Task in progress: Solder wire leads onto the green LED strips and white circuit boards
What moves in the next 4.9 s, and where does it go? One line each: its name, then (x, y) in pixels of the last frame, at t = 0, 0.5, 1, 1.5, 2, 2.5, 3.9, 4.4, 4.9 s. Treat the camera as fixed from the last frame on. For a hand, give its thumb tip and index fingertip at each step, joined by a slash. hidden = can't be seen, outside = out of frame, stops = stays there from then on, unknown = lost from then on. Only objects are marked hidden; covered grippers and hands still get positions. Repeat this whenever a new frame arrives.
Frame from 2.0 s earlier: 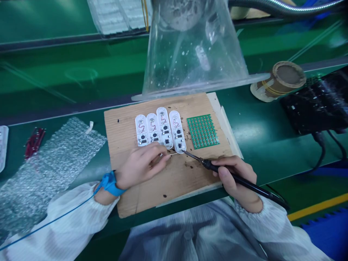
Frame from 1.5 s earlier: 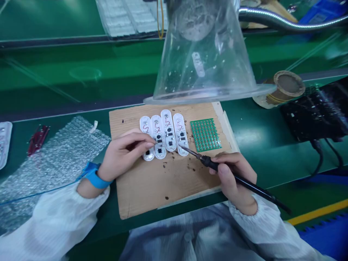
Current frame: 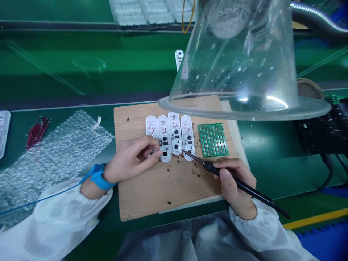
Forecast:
black soldering iron: (233, 181) (228, 180) (231, 180) (230, 179) (229, 179) (225, 180) (222, 184) (219, 184) (217, 184)
thin solder wire: (162, 152) (160, 152) (162, 151) (161, 151) (160, 151) (160, 152) (150, 157) stops
left hand: (159, 152)/(157, 153) (158, 152)/(156, 153) (160, 153)/(158, 153) (158, 152)/(157, 153) (157, 153)/(156, 153) (158, 153)/(157, 153) (147, 158)/(146, 158) stops
right hand: (217, 170)/(214, 167) (214, 170)/(211, 167) (215, 170)/(212, 167) (214, 170)/(211, 167) (212, 170)/(211, 166) (208, 171)/(206, 168) (207, 174)/(204, 173) (203, 174)/(201, 172) (200, 176)/(199, 172)

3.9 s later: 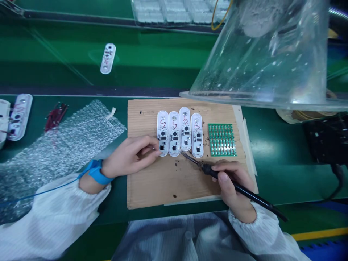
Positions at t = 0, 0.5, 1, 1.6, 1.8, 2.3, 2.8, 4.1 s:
black soldering iron: (231, 183) (228, 182) (225, 182) (221, 183) (224, 182) (214, 181) (213, 180) (207, 180)
thin solder wire: (160, 150) (160, 151) (159, 150) (158, 150) (153, 145) (147, 147) (151, 148) (151, 148)
left hand: (157, 151)/(157, 151) (157, 152)/(158, 151) (158, 151)/(157, 151) (157, 151)/(158, 151) (150, 146)/(153, 147) (144, 146)/(143, 147) (146, 146)/(146, 148) (147, 146)/(146, 148)
right hand: (215, 172)/(213, 170) (212, 172)/(210, 169) (209, 173)/(208, 169) (203, 176)/(203, 170) (211, 174)/(209, 169) (201, 172)/(199, 169) (201, 173)/(199, 169) (192, 174)/(191, 169)

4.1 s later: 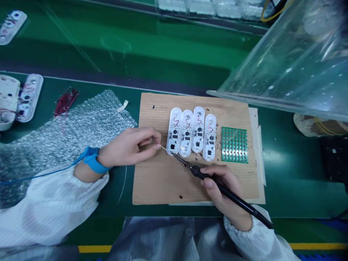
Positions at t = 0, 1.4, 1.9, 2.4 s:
black soldering iron: (221, 187) outside outside outside
right hand: (202, 178)/(202, 173) outside unknown

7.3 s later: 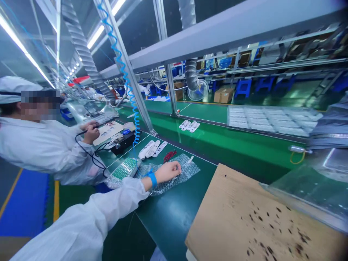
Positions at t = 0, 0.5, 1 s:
left hand: (181, 172)/(179, 172) (183, 173)/(182, 175) outside

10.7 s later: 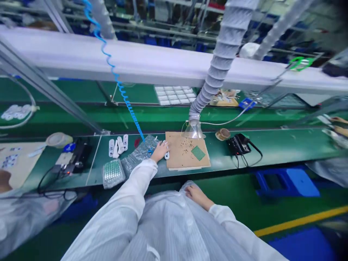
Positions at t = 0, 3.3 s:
right hand: (186, 195)/(184, 194) (146, 192)/(147, 189)

